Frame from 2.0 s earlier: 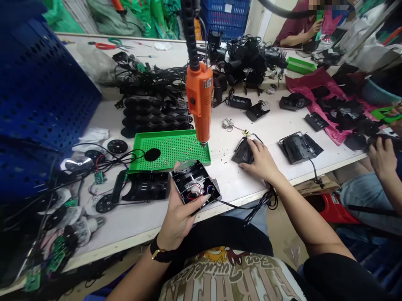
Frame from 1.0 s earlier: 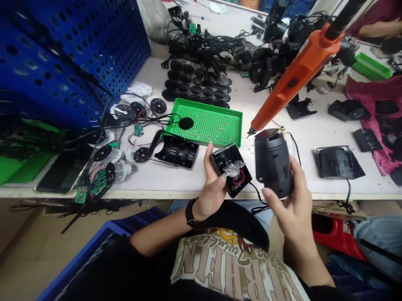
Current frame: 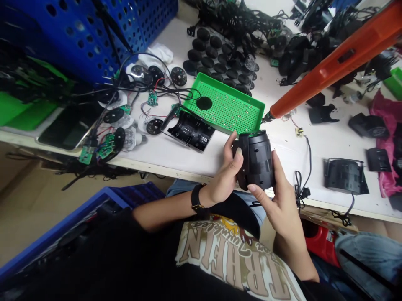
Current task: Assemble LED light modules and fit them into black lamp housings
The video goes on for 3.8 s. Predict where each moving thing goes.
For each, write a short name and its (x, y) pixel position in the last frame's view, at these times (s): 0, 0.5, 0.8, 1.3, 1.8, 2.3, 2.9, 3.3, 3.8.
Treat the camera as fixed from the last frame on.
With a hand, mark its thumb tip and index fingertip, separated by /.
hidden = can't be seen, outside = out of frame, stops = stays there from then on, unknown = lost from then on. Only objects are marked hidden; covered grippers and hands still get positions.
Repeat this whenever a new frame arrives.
black lamp housing with bracket and cord: (243, 161) (244, 159) (245, 158) (243, 156) (243, 150) (244, 150) (259, 181) (262, 189) (259, 165)
black vented housing cover: (258, 161) (261, 160) (261, 160) (259, 159) (245, 147) (245, 149) (259, 185) (262, 192) (259, 166)
left hand: (239, 151)/(237, 130) (237, 148)/(238, 128) (237, 146)/(241, 127) (256, 158)/(241, 128) (255, 150)/(248, 135) (249, 152)/(245, 140) (260, 198)/(257, 167) (268, 201)/(261, 157) (265, 161)/(261, 153)
right hand: (249, 186)/(275, 150) (250, 186)/(281, 153) (248, 186)/(284, 154) (245, 187)/(278, 153) (245, 182)/(277, 149) (258, 184)/(261, 179) (274, 178)/(267, 164) (274, 188)/(263, 162) (290, 151)/(260, 150)

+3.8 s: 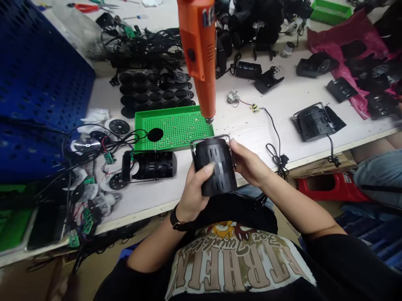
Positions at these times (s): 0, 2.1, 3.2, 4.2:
black lamp housing with bracket and cord: (214, 166) (242, 196) (225, 155) (216, 171)
black vented housing cover: (215, 167) (216, 202) (216, 154) (211, 172)
left hand: (212, 162)/(216, 153) (242, 191)/(217, 158) (209, 153)/(207, 140) (219, 174)/(194, 157)
right hand: (227, 142)/(213, 151) (242, 146)/(229, 168) (232, 145)/(219, 157) (229, 153)/(220, 162)

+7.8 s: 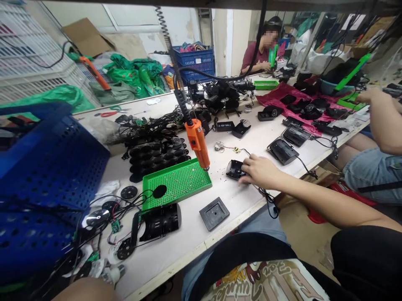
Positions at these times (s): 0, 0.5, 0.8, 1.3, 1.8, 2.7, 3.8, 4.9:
orange electric screwdriver: (198, 142) (198, 142) (198, 142) (198, 142) (198, 142) (216, 169) (219, 177) (212, 170)
round LED module with wired driver: (219, 147) (221, 136) (219, 157) (213, 212) (212, 211) (211, 212) (214, 212) (215, 213)
right hand: (238, 176)/(242, 171) (220, 141)/(219, 133) unknown

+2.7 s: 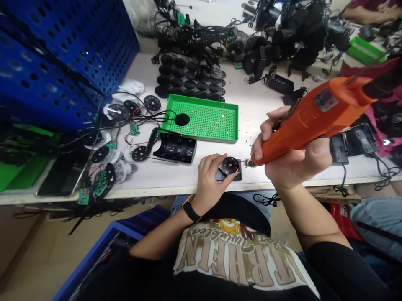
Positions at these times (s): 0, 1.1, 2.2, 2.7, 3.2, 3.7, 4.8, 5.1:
orange electric screwdriver: (311, 121) (317, 137) (308, 119) (337, 104) (356, 98) (278, 74) stops
black perforated disc: (231, 165) (233, 167) (233, 167) (234, 152) (236, 152) (236, 152) (220, 145) (204, 126)
left hand: (236, 172)/(228, 156) (240, 175)/(231, 160) (241, 175)/(226, 154) (235, 165)/(232, 153) (234, 157)/(233, 158) (213, 150)/(213, 151) (216, 144)/(217, 145) (206, 125)/(205, 127)
right hand: (314, 143)/(274, 119) (277, 146)/(268, 133) (257, 137)/(256, 124) (289, 113)/(280, 109) (303, 111)/(291, 106) (243, 131)/(251, 115) (222, 154)/(229, 137) (241, 158)/(248, 143)

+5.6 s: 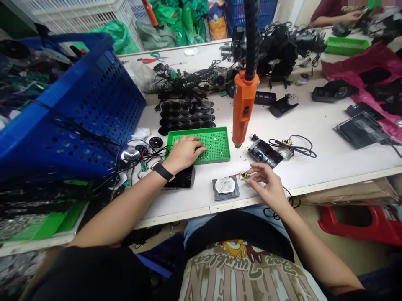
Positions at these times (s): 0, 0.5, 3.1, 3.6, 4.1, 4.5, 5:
round LED module with wired driver: (225, 185) (225, 185) (229, 186) (225, 188) (225, 190) (223, 196) (224, 197)
left hand: (206, 148)/(205, 149) (220, 150)/(214, 153) unknown
right hand: (246, 179)/(250, 167) (244, 185)/(240, 183) (227, 191)/(231, 180) (230, 191)/(231, 182) (231, 193)/(232, 183) (231, 196)/(231, 187) (231, 198)/(231, 189)

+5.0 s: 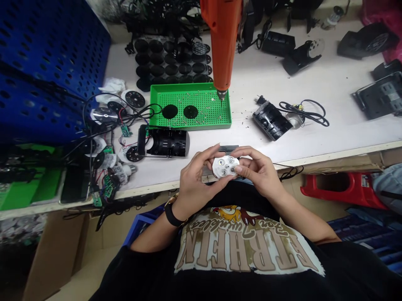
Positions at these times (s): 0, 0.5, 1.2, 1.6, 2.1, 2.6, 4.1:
round LED module with wired driver: (225, 166) (225, 164) (225, 164) (226, 164) (227, 164) (224, 161) (223, 158)
left hand: (232, 177)/(219, 144) (231, 176)/(217, 144) (230, 176)/(217, 145) (230, 175)/(218, 145) (231, 176)/(220, 146) (230, 173)/(219, 144) (227, 170)/(219, 145)
right hand: (234, 168)/(233, 158) (234, 166)/(231, 157) (235, 156)/(231, 154) (235, 156)/(231, 155) (227, 168)/(233, 157) (232, 159)/(228, 153) (232, 161)/(227, 152)

